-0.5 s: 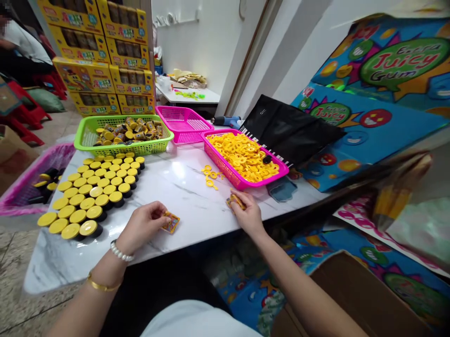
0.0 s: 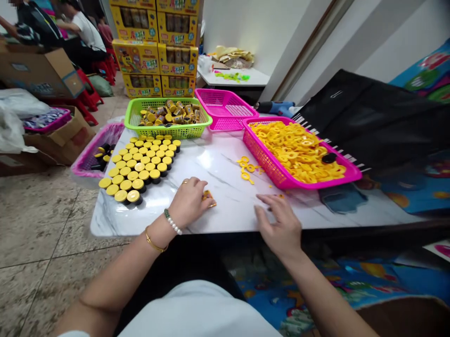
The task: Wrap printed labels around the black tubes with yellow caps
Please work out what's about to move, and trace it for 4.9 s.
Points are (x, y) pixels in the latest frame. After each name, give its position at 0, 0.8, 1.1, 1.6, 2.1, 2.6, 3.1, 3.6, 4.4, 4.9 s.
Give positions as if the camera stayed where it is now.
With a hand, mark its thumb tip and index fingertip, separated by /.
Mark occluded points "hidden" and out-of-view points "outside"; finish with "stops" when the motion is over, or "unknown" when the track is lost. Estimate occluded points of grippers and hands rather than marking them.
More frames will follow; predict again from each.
printed label sleeve: hidden hidden hidden (160, 233) (147, 228) (120, 237) (124, 231) (128, 224) (129, 228) (132, 225)
black tube with yellow cap: (134, 198) (134, 198) (134, 198) (134, 198) (134, 198) (134, 198) (147, 204) (144, 214) (139, 225) (150, 217)
left hand: (211, 202)/(209, 189) (201, 206)/(204, 208) (177, 219)/(179, 221) (152, 233)/(154, 238) (142, 237)/(144, 233) (113, 235)/(119, 239) (124, 230)/(124, 231) (127, 223)/(127, 226) (123, 224)/(125, 228) (129, 222)/(128, 227)
right hand: (255, 205)/(254, 196) (212, 202)/(207, 197) (202, 205)/(201, 206) (157, 225)/(165, 234) (148, 227)/(153, 238) (120, 224)/(136, 225) (144, 208)/(147, 197) (146, 216)/(142, 208) (145, 228)/(136, 219) (148, 216)/(147, 210)

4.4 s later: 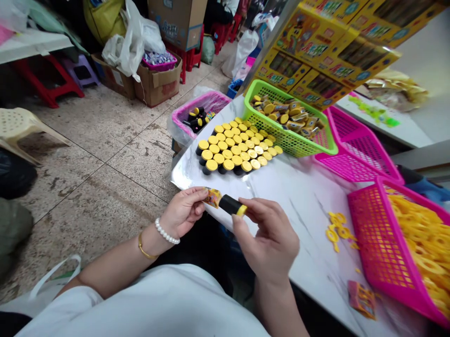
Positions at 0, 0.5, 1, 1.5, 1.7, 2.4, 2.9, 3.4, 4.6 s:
printed label sleeve: (213, 198) (218, 198) (217, 199) (217, 202) (218, 203) (227, 186) (276, 160) (280, 166) hidden
black tube with yellow cap: (232, 206) (235, 202) (234, 203) (231, 213) (230, 212) (242, 189) (273, 162) (276, 167) hidden
left hand: (212, 191)/(207, 194) (216, 193)/(212, 196) (219, 194)/(214, 198) (218, 197)/(212, 198) (220, 198)/(212, 200) (243, 203)/(232, 181) (287, 163)/(272, 152) (285, 154)/(259, 170) (259, 196)/(246, 196)
right hand: (239, 214)/(241, 202) (240, 202)/(237, 195) (239, 203)/(237, 198) (234, 221)/(237, 209) (235, 220)/(236, 208) (262, 202)/(265, 198) (287, 170)/(291, 164) (299, 169)/(284, 163) (256, 141)/(248, 131)

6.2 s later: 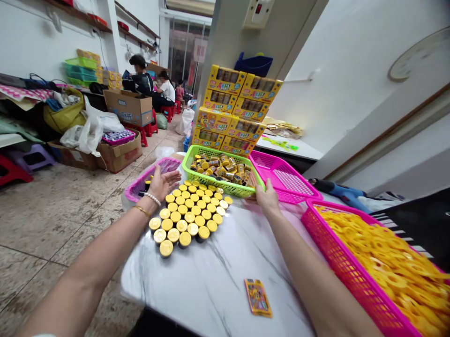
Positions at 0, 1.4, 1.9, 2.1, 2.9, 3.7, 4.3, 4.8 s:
pink plastic basket: (283, 179) (281, 172) (281, 165) (290, 185) (280, 182) (275, 190) (276, 194) (276, 196)
left hand: (154, 164)/(178, 171) (164, 166)/(183, 174) (164, 168)/(182, 173) (162, 167)/(180, 173) (182, 172)/(184, 165) unknown

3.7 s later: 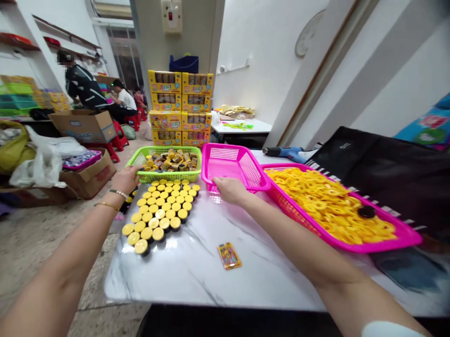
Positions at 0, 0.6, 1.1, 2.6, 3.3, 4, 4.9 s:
printed label sleeve: hidden hidden hidden (185, 276) (182, 293) (152, 316) (126, 313)
black tube with yellow cap: hidden hidden hidden (158, 238) (158, 238) (158, 238) (157, 248)
right hand: (221, 189)/(215, 187) (218, 194)/(214, 190) (213, 196)/(221, 192) (241, 257)/(243, 237) (204, 281)/(206, 268) (158, 315)/(160, 326) (155, 252)/(154, 247)

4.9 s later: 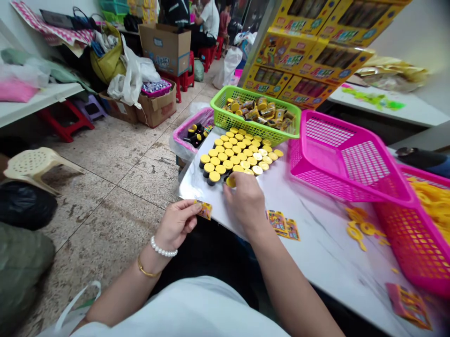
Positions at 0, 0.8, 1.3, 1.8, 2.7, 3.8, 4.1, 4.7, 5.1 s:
printed label sleeve: (204, 210) (212, 199) (213, 194) (209, 173) (221, 170) (218, 182) (223, 188) (227, 195) (315, 154)
black tube with yellow cap: (231, 182) (228, 201) (231, 198) (249, 175) (243, 169) (223, 181) (227, 189) (229, 196) (316, 154)
left hand: (205, 203)/(200, 206) (215, 195)/(210, 200) (215, 185)/(214, 198) (219, 172)/(210, 177) (234, 163)/(230, 167) (236, 185)/(230, 175) (230, 176)/(225, 177) (230, 175)/(232, 191) (235, 195)/(235, 201)
right hand: (229, 184)/(229, 180) (230, 201)/(232, 198) (229, 199)/(233, 194) (282, 179)/(275, 167) (260, 168)/(264, 162) (232, 187)/(233, 180) (234, 191)/(230, 180) (238, 197)/(233, 185) (332, 153)/(334, 139)

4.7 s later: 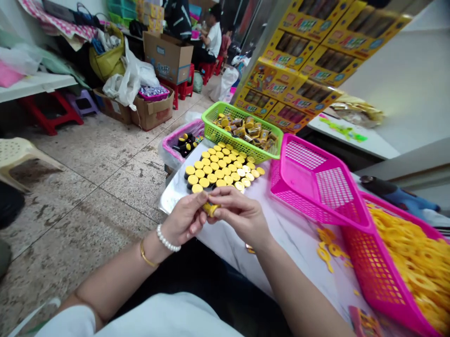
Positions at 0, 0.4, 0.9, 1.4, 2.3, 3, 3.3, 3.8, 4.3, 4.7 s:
printed label sleeve: (209, 208) (291, 175) (301, 177) stops
black tube with yellow cap: (211, 210) (291, 175) (301, 177) stops
printed label sleeve: hidden hidden (252, 235) (239, 225) (212, 220) (191, 222) (190, 223) (179, 219) (169, 220) (180, 224)
black tube with yellow cap: (196, 191) (196, 191) (196, 191) (196, 191) (196, 191) (196, 191) (196, 191) (196, 191) (200, 194) (209, 214)
left hand: (208, 192)/(210, 207) (211, 212)/(213, 217) (215, 232)/(209, 233) (240, 225)/(233, 227) (205, 215)/(201, 217) (181, 221)/(183, 226) (179, 218)/(181, 223) (177, 223)/(178, 225) (166, 223)/(165, 227) (184, 222)/(179, 228)
right hand: (213, 215)/(210, 202) (300, 178)/(304, 166) (258, 237)/(256, 238) (245, 225)/(246, 217) (219, 215)/(216, 227) (198, 217)/(197, 230) (197, 220)/(195, 230) (183, 223)/(182, 234) (199, 196)/(203, 199) (207, 217)/(213, 207)

